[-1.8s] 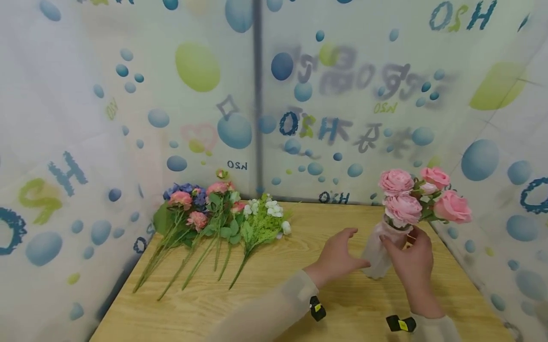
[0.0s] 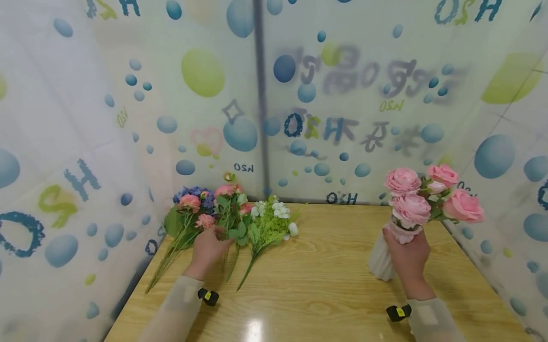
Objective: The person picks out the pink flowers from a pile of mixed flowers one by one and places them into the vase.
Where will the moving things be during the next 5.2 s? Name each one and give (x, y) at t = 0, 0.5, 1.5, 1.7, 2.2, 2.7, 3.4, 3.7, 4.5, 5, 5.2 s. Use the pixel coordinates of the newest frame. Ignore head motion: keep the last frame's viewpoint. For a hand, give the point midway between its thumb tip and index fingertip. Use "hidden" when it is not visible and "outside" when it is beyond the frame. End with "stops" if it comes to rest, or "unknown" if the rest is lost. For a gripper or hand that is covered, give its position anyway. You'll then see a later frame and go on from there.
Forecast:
coral pink peony stem with green-pink bud: (228, 211) (227, 211) (216, 199) (218, 191) (249, 182) (285, 186) (304, 194) (320, 202) (334, 210) (344, 213) (354, 214)
left hand: (224, 236) (220, 244) (209, 235) (212, 233) (242, 231) (274, 235) (291, 246) (301, 253) (308, 260) (309, 262) (312, 261)
right hand: (390, 224) (390, 224) (391, 225) (391, 225) (389, 224) (392, 224) (351, 243) (314, 236) (307, 237) (312, 242) (319, 238)

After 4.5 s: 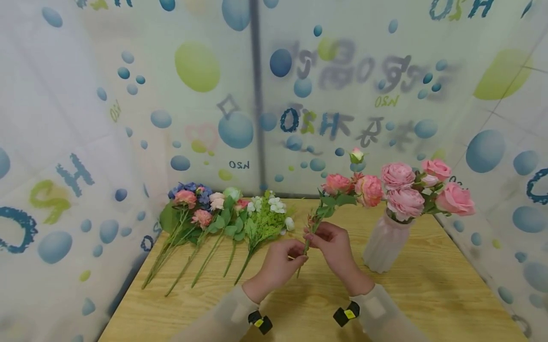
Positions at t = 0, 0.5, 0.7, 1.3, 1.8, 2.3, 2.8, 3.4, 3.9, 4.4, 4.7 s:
coral pink peony stem with green-pink bud: (330, 204) (340, 207) (350, 208) (440, 210) (510, 215) (513, 216) (520, 201) (475, 201) (458, 201) (473, 220) (479, 219)
left hand: (304, 254) (306, 256) (309, 255) (322, 242) (359, 232) (382, 235) (387, 238) stops
right hand: (303, 232) (309, 236) (315, 233) (374, 224) (429, 219) (445, 210) (450, 199) (418, 204) (410, 206) (426, 196) (433, 195)

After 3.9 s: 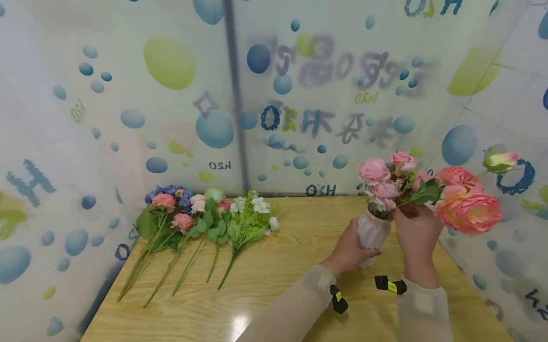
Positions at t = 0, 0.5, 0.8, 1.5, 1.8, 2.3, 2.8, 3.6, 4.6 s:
coral pink peony stem with green-pink bud: (435, 195) (450, 214) (455, 212) (448, 205) (452, 206) (482, 207) (479, 200) (422, 197) (430, 205)
right hand: (391, 201) (406, 192) (412, 190) (408, 190) (422, 189) (461, 190) (458, 187) (394, 200) (397, 208)

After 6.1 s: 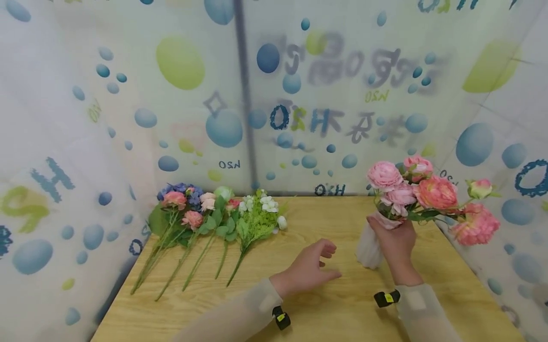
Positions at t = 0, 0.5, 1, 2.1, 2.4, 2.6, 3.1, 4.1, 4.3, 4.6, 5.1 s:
coral pink peony stem with small pink bud: (172, 225) (172, 225) (172, 225) (172, 225) (173, 227) (173, 228) (172, 222) (189, 191) (212, 186) (238, 186) (265, 186)
left hand: (336, 259) (291, 252) (227, 238) (152, 248) (155, 255) (153, 256) (154, 255) (187, 227) (209, 223) (234, 222) (260, 223)
right hand: (378, 211) (377, 211) (378, 211) (377, 211) (378, 211) (378, 211) (378, 211) (377, 211) (378, 211) (391, 220) (345, 243)

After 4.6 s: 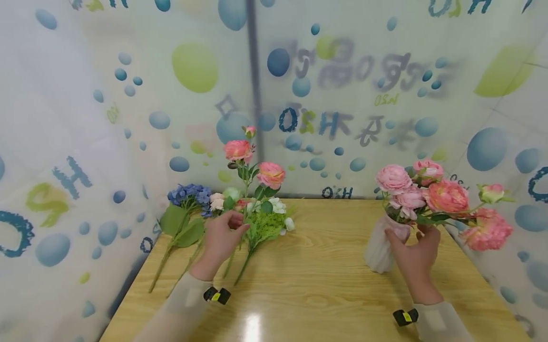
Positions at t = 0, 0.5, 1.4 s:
coral pink peony stem with small pink bud: (247, 186) (274, 186) (334, 217)
left hand: (242, 222) (268, 224) (307, 256)
right hand: (400, 223) (353, 245) (318, 228)

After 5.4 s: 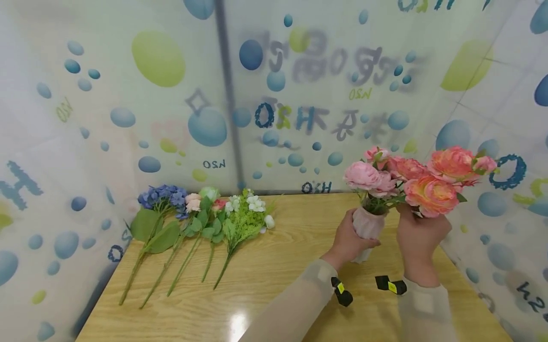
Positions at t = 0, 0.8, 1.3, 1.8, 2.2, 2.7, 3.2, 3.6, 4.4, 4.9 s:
coral pink peony stem with small pink bud: hidden (405, 184) (401, 192) (402, 195) (397, 196) stops
left hand: (366, 224) (366, 224) (366, 224) (366, 224) (366, 224) (365, 225) (352, 242) (339, 252) (256, 239) (212, 256)

